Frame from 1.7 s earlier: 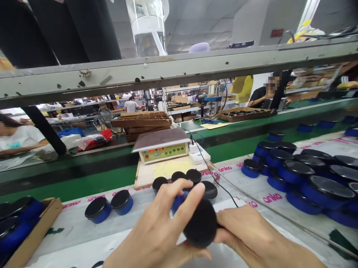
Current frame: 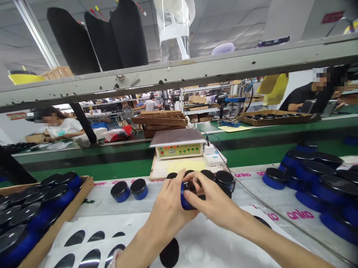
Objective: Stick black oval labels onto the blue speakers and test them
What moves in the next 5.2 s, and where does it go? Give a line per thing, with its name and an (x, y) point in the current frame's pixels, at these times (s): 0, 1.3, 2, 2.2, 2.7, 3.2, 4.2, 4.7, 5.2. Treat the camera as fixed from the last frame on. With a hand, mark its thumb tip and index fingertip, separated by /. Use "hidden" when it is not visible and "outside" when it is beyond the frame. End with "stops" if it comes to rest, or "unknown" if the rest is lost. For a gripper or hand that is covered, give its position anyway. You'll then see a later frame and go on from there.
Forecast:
blue speaker with black top: (190, 195) (125, 204) stops
blue speaker with black top: (173, 177) (174, 186) (180, 174) (177, 177) (165, 190) (144, 191) stops
blue speaker with black top: (276, 179) (276, 179) (276, 179) (276, 179) (276, 179) (276, 179) (275, 176) (196, 167) (200, 171)
black test cable with plug: (197, 183) (172, 186) (184, 166) (183, 166) (191, 164) (251, 149) (271, 171) (217, 165) (212, 177)
left hand: (191, 204)/(186, 169) (167, 206)/(164, 185) (185, 191)/(174, 167) (187, 184)/(182, 163) (169, 197)/(168, 176) (154, 192)/(149, 179) (205, 166)/(208, 167) (209, 173)/(193, 154) (187, 157)/(192, 154)
right hand: (188, 192)/(192, 189) (171, 192)/(170, 186) (178, 175)/(178, 171) (176, 173)/(177, 172) (181, 168)/(183, 163) (232, 152)/(244, 156) (263, 171)/(266, 168) (215, 158)/(219, 172) (214, 181)/(226, 195)

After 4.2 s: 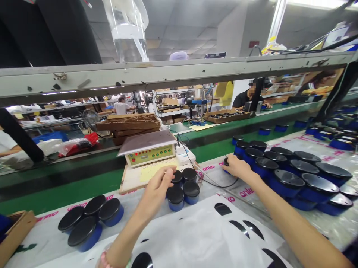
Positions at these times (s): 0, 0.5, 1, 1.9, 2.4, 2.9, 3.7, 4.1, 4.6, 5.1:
blue speaker with black top: (176, 178) (176, 178) (176, 178) (176, 178) (176, 178) (176, 178) (171, 170) (161, 177) (130, 182) (118, 198)
blue speaker with black top: (153, 208) (153, 208) (153, 208) (153, 208) (153, 208) (153, 208) (159, 184) (158, 185) stops
blue speaker with black top: (229, 165) (150, 176) (156, 178) (154, 173) (151, 172) (148, 195) (154, 212) stops
black test cable with plug: (227, 162) (176, 168) (173, 182) (175, 177) (172, 179) (182, 154) (174, 162) (171, 164) (169, 171) (174, 192)
left hand: (170, 169)/(176, 169) (169, 179)/(156, 160) (147, 165)/(157, 160) (158, 188)/(171, 182) (154, 185)/(163, 182) (152, 206)/(154, 186) (166, 188)/(159, 172) (174, 183)/(167, 157) (138, 182)/(136, 173) (151, 187)/(148, 175)
right hand: (221, 163)/(224, 160) (173, 162)/(179, 175) (174, 186)/(185, 197) (171, 177)/(167, 183) (171, 177)/(169, 185) (178, 161)/(182, 170) (169, 172)/(169, 168) (161, 169)/(165, 169) (162, 177)/(165, 173) (177, 206)/(179, 197)

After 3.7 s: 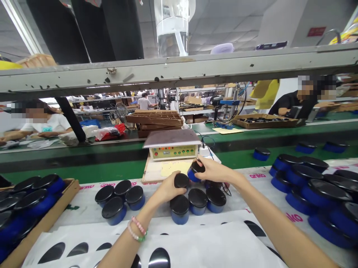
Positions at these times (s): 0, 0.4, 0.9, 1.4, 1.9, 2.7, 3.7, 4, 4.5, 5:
blue speaker with black top: (196, 170) (191, 176) (155, 174) (143, 185) stops
blue speaker with black top: (197, 201) (197, 201) (197, 201) (196, 199) (197, 180) stops
blue speaker with black top: (216, 199) (216, 199) (216, 199) (216, 199) (216, 199) (216, 199) (216, 199) (214, 202) (209, 192) (198, 184)
blue speaker with black top: (180, 209) (180, 209) (180, 209) (180, 209) (180, 209) (180, 209) (196, 201) (194, 199) (193, 200) (191, 200)
black test cable with plug: (199, 163) (200, 164) (197, 171) (198, 194) (201, 176) (203, 179) (208, 180) (215, 198) (216, 180) (214, 176)
left hand: (188, 188)/(181, 169) (204, 186)/(198, 157) (162, 176)/(159, 166) (174, 183)/(170, 170) (185, 198)/(177, 184) (185, 190)/(184, 171) (201, 221)/(197, 192) (195, 217)/(194, 194) (222, 208)/(213, 175) (203, 195)/(199, 160)
right hand: (194, 172)/(193, 168) (190, 168)/(194, 169) (189, 176)/(192, 173) (200, 210)/(203, 200) (197, 186)/(201, 182) (199, 185)/(198, 179) (203, 189)/(203, 182) (216, 207)/(212, 200) (209, 183)/(207, 181) (203, 178)/(210, 182)

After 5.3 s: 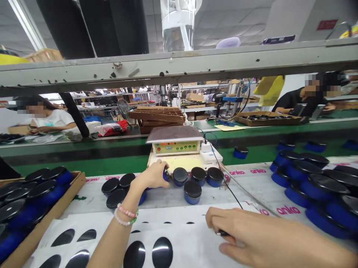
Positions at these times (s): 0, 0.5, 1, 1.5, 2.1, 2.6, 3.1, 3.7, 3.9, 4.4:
blue speaker with black top: (215, 176) (215, 176) (217, 184) stops
blue speaker with black top: (164, 176) (159, 199) (164, 187) stops
blue speaker with black top: (192, 192) (192, 192) (196, 189) (196, 193) (199, 192) (203, 190) stops
blue speaker with black top: (241, 153) (241, 153) (241, 153) (236, 152) (213, 158) (203, 162) (205, 162) (201, 162) (201, 162) (201, 165)
black test cable with plug: (223, 233) (226, 176) (219, 180) (241, 147) (229, 144) (210, 170) (213, 171) (216, 168) (217, 169) (217, 172)
left hand: (171, 182)/(170, 168) (178, 200)/(174, 174) (200, 208)/(196, 182) (198, 184)/(191, 169) (190, 154)/(214, 165) (201, 169)/(203, 159) (203, 171)/(189, 152) (201, 177)/(219, 177) (200, 174)/(214, 176) (210, 186)/(201, 150)
right hand: (230, 240)/(224, 243) (224, 183)/(219, 179) (210, 185)/(211, 180) (230, 148)/(231, 144) (213, 153)/(225, 150) (213, 174)/(217, 186) (217, 172)/(222, 188) (216, 170)/(213, 177) (216, 169)/(211, 177) (213, 174)/(213, 182)

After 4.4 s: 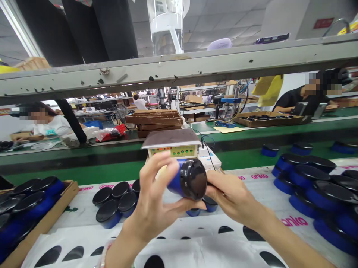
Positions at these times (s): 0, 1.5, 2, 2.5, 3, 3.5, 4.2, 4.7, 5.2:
blue speaker with black top: (210, 203) (210, 203) (210, 203) (210, 203) (210, 203) (210, 203) (210, 203) (205, 189) (202, 183)
blue speaker with black top: hidden (202, 172) (196, 176) (197, 183) (200, 175) (201, 174) (164, 185) (154, 186) (154, 186)
blue speaker with black top: (188, 179) (229, 202) (229, 202) (229, 202) (229, 202) (229, 202) (229, 202) (228, 200) (228, 199)
black test cable with plug: (209, 184) (206, 165) (213, 163) (216, 163) (220, 164) (220, 167) (218, 168) (203, 187) (221, 176)
left hand: (200, 202)/(184, 164) (184, 194)/(186, 169) (200, 183)/(195, 160) (218, 204)/(190, 160) (203, 188)/(193, 159) (202, 188)/(199, 166) (167, 185)/(164, 177) (180, 196)/(189, 177) (197, 196)/(192, 177)
right hand: (204, 187)/(205, 195) (200, 171)/(200, 167) (202, 165)/(200, 165) unknown

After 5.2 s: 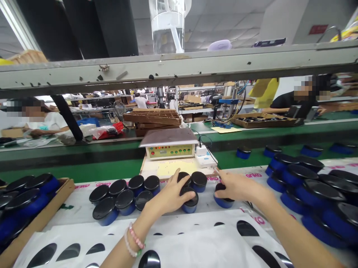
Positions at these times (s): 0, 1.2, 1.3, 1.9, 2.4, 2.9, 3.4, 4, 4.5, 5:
blue speaker with black top: (224, 196) (209, 203) stops
blue speaker with black top: (243, 153) (190, 177) (187, 175) (182, 172) (187, 172) (182, 170) (180, 162) (197, 188) hidden hidden
black test cable with plug: (218, 174) (208, 163) (214, 166) (201, 178) (205, 179) (200, 179) (236, 150) (221, 170) (205, 183) (178, 177)
left hand: (194, 193)/(189, 175) (186, 168)/(194, 159) (182, 164)/(192, 162) (190, 173)/(179, 157) (190, 183)/(207, 188) (186, 184)/(189, 173) (190, 171)/(184, 151) (212, 196)/(202, 179) (193, 210)/(187, 188) (197, 217)/(189, 198)
right hand: (215, 183)/(217, 178) (193, 172)/(204, 169) (201, 171)/(212, 181) (206, 177)/(210, 193) (200, 178)/(198, 183) (197, 179)/(196, 185) (234, 151)/(230, 156) (213, 174)/(218, 172) (205, 192)/(206, 185) (175, 181)/(175, 175)

